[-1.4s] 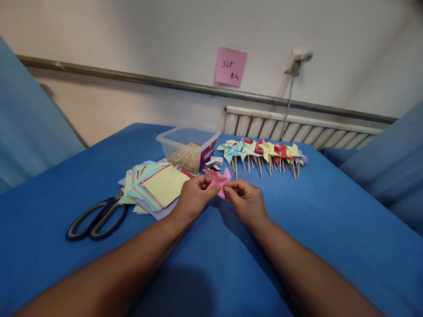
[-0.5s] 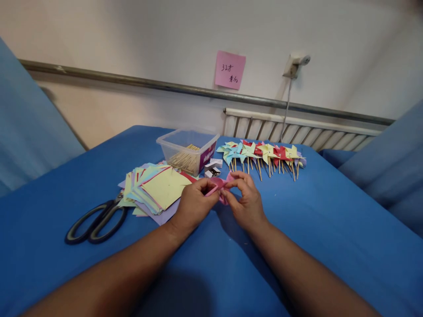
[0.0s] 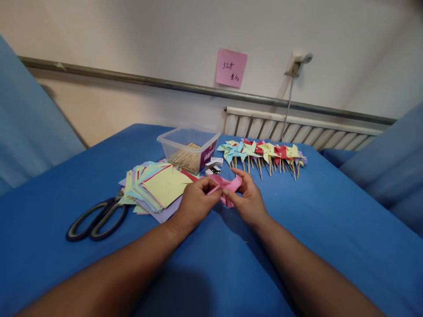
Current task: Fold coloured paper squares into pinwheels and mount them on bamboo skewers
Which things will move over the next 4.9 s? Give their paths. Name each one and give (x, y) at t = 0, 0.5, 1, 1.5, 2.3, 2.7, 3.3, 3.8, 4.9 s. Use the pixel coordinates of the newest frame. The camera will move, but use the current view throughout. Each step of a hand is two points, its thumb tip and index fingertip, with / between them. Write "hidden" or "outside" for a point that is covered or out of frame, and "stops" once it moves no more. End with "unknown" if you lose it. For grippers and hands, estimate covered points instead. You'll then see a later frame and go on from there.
pink paper pinwheel: (224, 188) (226, 191) (226, 192) (223, 191) (223, 191) (224, 191) (223, 191) (222, 192) (212, 175)
left hand: (224, 191)/(221, 191) (223, 193)/(223, 191) (224, 193)/(223, 193) (224, 191)/(224, 189) (224, 192)/(222, 189) (224, 191)/(222, 191) (224, 190)/(222, 193) (224, 190)/(221, 193) (215, 180)/(216, 181)
right hand: (223, 192)/(232, 169) (224, 192)/(223, 189) (223, 191)/(222, 191) (223, 190)/(224, 191) (224, 191)/(223, 191) (224, 191)/(225, 192) (225, 191)/(225, 192) (223, 192)/(225, 193) (219, 202)/(212, 183)

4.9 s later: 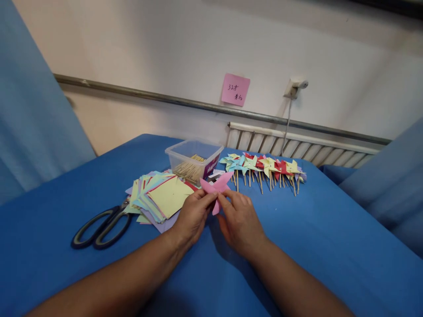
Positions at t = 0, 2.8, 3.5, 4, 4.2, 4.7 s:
pink paper pinwheel: (217, 188) hidden (225, 194) stops
bamboo skewer: hidden (235, 181) (233, 208) (236, 222) stops
right hand: (222, 214)/(216, 195) (233, 184)/(233, 173) (232, 203)/(233, 212) (229, 207)/(232, 217) (228, 209)/(231, 216) (228, 211)/(231, 215)

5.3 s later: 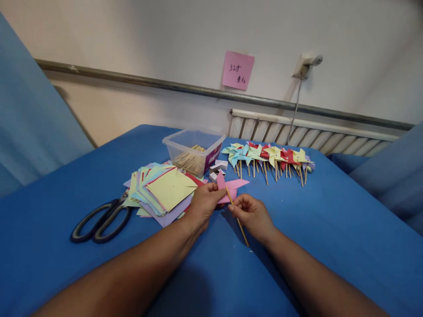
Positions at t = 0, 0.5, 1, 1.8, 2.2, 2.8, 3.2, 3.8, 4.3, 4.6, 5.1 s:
bamboo skewer: (238, 217) (237, 218) (237, 218) (240, 217) (247, 202) (245, 219) (242, 213) stops
right hand: (228, 206)/(235, 209) (228, 205)/(235, 209) (228, 206)/(234, 209) (234, 199)/(236, 206) (242, 193)/(238, 187) (234, 198)/(237, 206) (234, 199)/(237, 206) stops

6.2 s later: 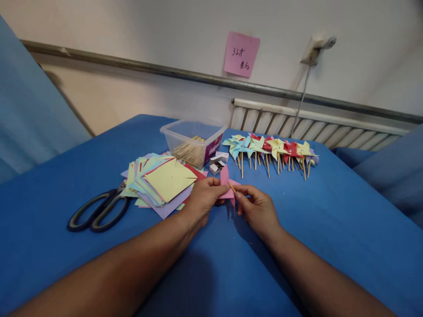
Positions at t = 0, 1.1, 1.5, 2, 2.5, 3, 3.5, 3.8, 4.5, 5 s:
pink paper pinwheel: (229, 187) (229, 187) (229, 188) (229, 188) (229, 187) (231, 186) (232, 184) (233, 182) stops
bamboo skewer: (244, 203) (243, 204) (244, 205) (244, 205) (244, 206) (243, 206) (244, 207) (243, 213) (238, 212) (237, 214)
right hand: (235, 191)/(230, 188) (234, 193)/(230, 189) (233, 194)/(231, 190) (232, 194)/(230, 191) (233, 195)/(230, 192) (234, 195)/(233, 194) (233, 194)/(240, 199) (233, 193)/(241, 203) (233, 197)/(235, 209) (232, 197)/(232, 208)

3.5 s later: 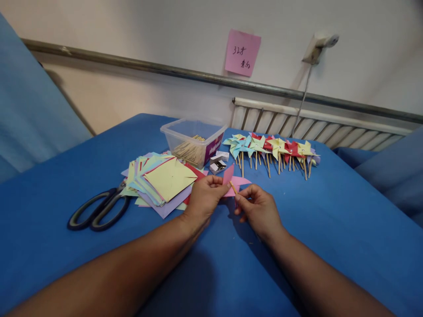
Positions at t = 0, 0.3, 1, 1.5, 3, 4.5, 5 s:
pink paper pinwheel: (232, 184) (233, 182) (234, 179) (232, 179) (234, 171) (229, 179) (230, 184)
bamboo skewer: (244, 207) (243, 213) (238, 212) (237, 214) (239, 207) (228, 212) (212, 215)
left hand: (234, 184)/(226, 185) (233, 183)/(226, 184) (233, 182)/(227, 182) (232, 181)/(227, 181) (221, 166)/(230, 172) (231, 178)/(228, 182) (233, 184)/(235, 184)
right hand: (234, 194)/(240, 198) (233, 193)/(242, 202) (233, 197)/(235, 208) (232, 197)/(232, 208) (234, 191)/(236, 197) (226, 194)/(225, 200) (231, 191)/(233, 189)

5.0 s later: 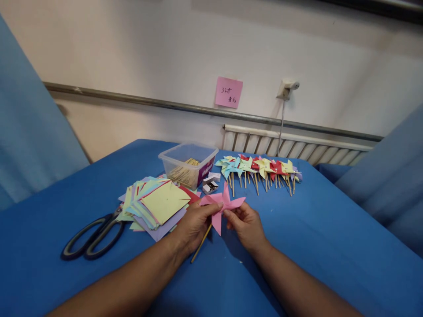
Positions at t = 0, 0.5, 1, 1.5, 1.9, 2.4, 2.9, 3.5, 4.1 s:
left hand: (225, 205)/(226, 205) (227, 206)/(222, 206) (228, 209)/(224, 207) (230, 211)/(225, 209) (231, 212)/(226, 209) (230, 211)/(224, 209) (228, 210)/(224, 208) (226, 205)/(220, 205) (225, 203)/(221, 199)
right hand: (223, 211)/(225, 209) (244, 197)/(241, 201) (235, 205)/(236, 211) (234, 206)/(237, 212) (231, 207)/(236, 215) (231, 206)/(237, 214) (234, 204)/(234, 212) (233, 209)/(226, 199) (228, 215)/(227, 196)

